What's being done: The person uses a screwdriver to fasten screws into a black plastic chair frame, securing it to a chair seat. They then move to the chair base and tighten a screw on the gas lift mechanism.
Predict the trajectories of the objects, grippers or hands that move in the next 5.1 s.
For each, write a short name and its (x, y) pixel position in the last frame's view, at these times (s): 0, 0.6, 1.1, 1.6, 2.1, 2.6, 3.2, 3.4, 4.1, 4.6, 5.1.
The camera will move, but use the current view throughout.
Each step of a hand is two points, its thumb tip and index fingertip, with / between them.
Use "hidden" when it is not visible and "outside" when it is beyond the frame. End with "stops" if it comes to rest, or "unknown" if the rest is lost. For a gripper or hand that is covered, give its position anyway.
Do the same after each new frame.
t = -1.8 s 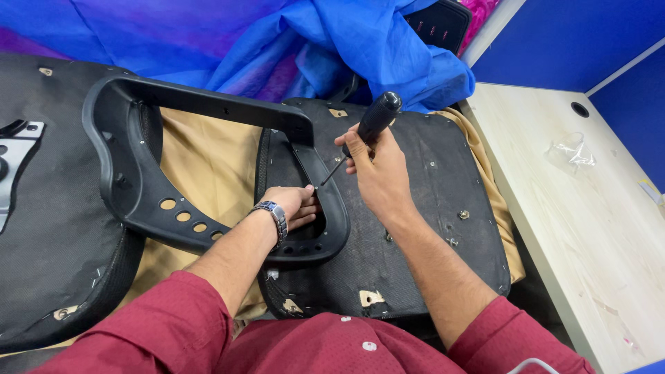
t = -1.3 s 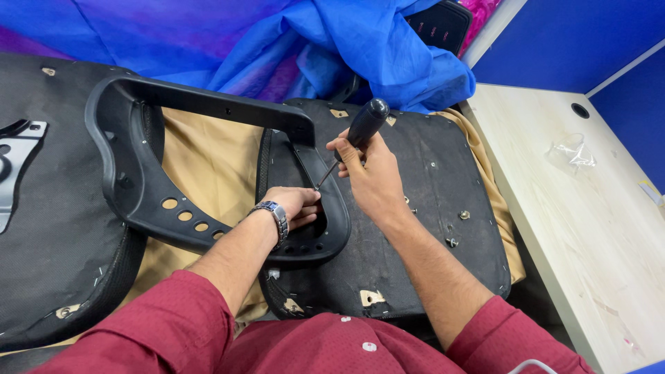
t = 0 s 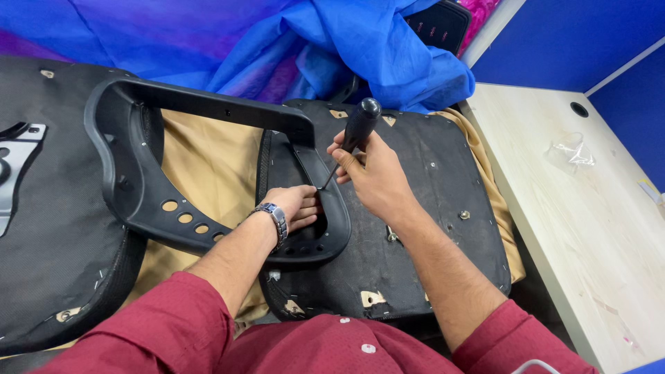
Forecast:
black-handled screwdriver: (354, 135) (359, 137) (364, 135) (362, 138) (361, 138) (364, 138) (342, 137) (341, 132) (343, 136) (341, 131) (343, 130)
right hand: (337, 152)/(338, 143) (340, 152)/(341, 143) (343, 149)/(344, 143) (340, 151)/(341, 144) (340, 152)/(341, 145) (338, 151)/(346, 147) (326, 161)/(336, 124) (330, 157)/(328, 130) (326, 160)/(325, 134) (327, 157)/(327, 137) (317, 151)/(334, 125)

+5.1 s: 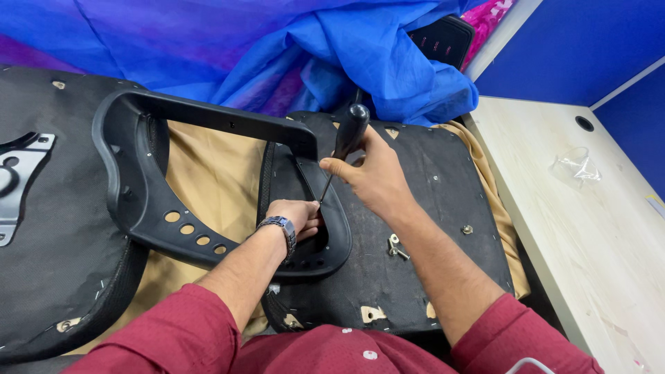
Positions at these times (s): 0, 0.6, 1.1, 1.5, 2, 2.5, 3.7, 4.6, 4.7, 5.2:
black-handled screwdriver: (346, 141) (342, 141) (344, 143) (341, 148) (340, 148) (342, 150) (352, 145) (327, 146) (327, 145) (322, 142)
right hand: (321, 162)/(337, 136) (327, 166)/(327, 145) (323, 169)/(338, 153) (320, 175)/(334, 159) (320, 171)/(336, 153) (327, 181)/(325, 167) (321, 168)/(330, 146) (312, 174)/(313, 158) (313, 174)/(321, 158) (306, 165)/(321, 145)

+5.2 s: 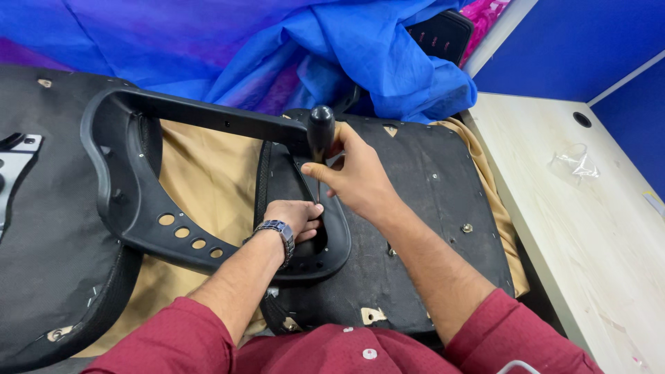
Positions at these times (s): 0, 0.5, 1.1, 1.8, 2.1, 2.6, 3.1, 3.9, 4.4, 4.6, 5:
black-handled screwdriver: (320, 142) (324, 146) (349, 149) (338, 147) (347, 141) (351, 137) (340, 142) (333, 135) (336, 136) (329, 142) (319, 141)
right hand: (304, 167)/(319, 145) (307, 176)/(316, 156) (321, 177)/(328, 161) (318, 178)/(327, 168) (325, 164)/(324, 154) (329, 157)/(333, 151) (317, 170)/(334, 153) (316, 163)/(320, 151) (315, 164)/(316, 139) (319, 171)/(313, 162) (310, 164)/(309, 156)

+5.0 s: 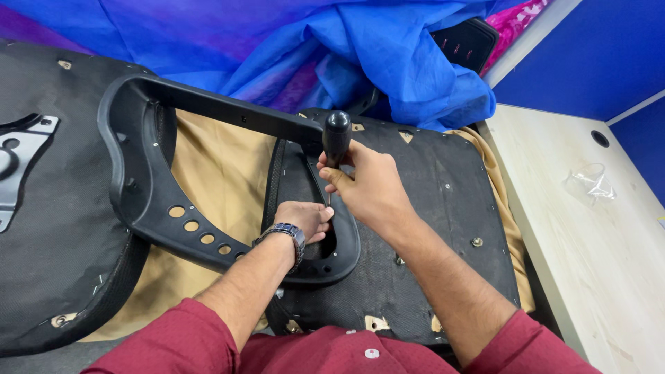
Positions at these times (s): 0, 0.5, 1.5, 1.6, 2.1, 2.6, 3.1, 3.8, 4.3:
black-handled screwdriver: (335, 146) (332, 149) (392, 182) (387, 181) (403, 180) (421, 200) (413, 201) (408, 200) (407, 199)
black plastic armrest frame: (160, 193) (158, 197) (177, 157) (202, 151) (302, 132) (334, 115) (326, 130) (317, 135) (319, 133)
left hand: (330, 208)/(326, 208) (332, 211)/(329, 213) (340, 263)/(310, 224) (334, 277)/(312, 234) (293, 310)/(305, 266) (342, 248)/(346, 243) (340, 253)/(341, 246) (332, 254)/(340, 250) (341, 255)/(337, 251)
right hand: (324, 170)/(324, 161) (318, 170)/(322, 157) (372, 184)/(372, 179) (371, 169)/(368, 177) (374, 184)/(371, 187) (391, 200)/(390, 192) (385, 196)/(379, 203) (377, 198)/(371, 207) (377, 196)/(369, 203)

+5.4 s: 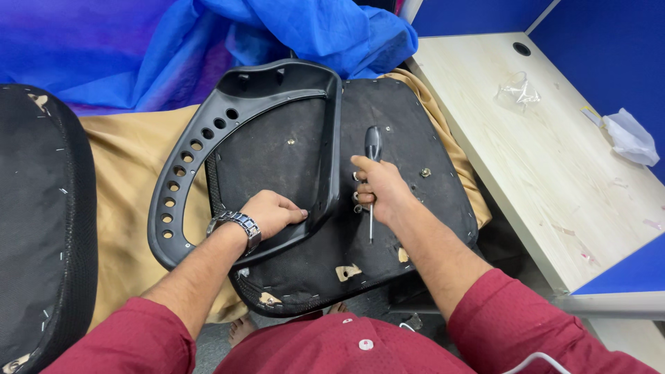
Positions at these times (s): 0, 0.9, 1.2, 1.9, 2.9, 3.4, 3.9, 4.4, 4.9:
black-handled screwdriver: (373, 158) (395, 181) (369, 171) (356, 150) (295, 169) (321, 146) (375, 139) (371, 141) (351, 149)
left hand: (306, 215)/(300, 215) (305, 214)/(298, 216) (303, 214)/(296, 216) (294, 225)/(296, 217) (290, 198)/(289, 186) (295, 201)/(296, 196) (296, 207)/(302, 205) (297, 208)/(302, 204) (298, 225)/(300, 218)
right hand: (355, 159)/(365, 165) (380, 191)/(379, 190) (356, 180)/(362, 183) (337, 162)/(343, 168) (292, 195)/(303, 194) (305, 157)/(314, 168) (369, 126)/(358, 136) (362, 129)/(353, 140) (334, 149)/(332, 153)

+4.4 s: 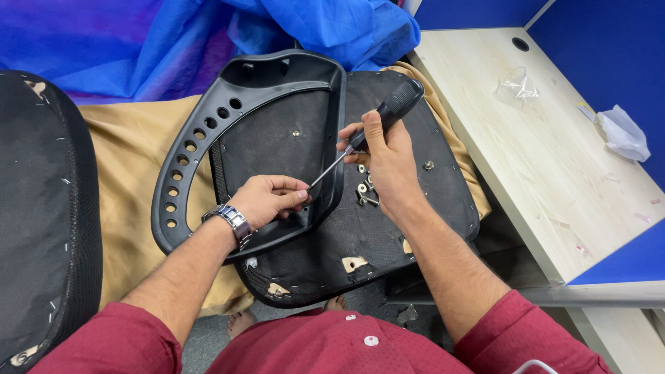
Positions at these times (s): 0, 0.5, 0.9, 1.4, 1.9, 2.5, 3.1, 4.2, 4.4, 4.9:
black-handled screwdriver: (380, 123) (361, 131) (354, 137) (346, 138) (345, 137) (351, 145) (344, 162) (342, 151) (349, 150) (345, 157)
left hand: (302, 194)/(307, 191) (304, 210)/(305, 204) (301, 210)/(304, 201) (302, 208)/(305, 200) (299, 207)/(303, 200) (300, 209)/(301, 201) (300, 223)/(295, 211) (302, 213)/(307, 195) (311, 207)/(313, 189) (306, 201)/(308, 192)
right hand: (372, 110)/(362, 122) (345, 131)/(341, 136) (337, 138)/(335, 141) (328, 142)/(328, 141) (325, 144)/(325, 143) (332, 158)/(334, 139) (325, 186)/(325, 172) (317, 175)/(333, 162) (322, 174)/(332, 162) (315, 182)/(326, 170)

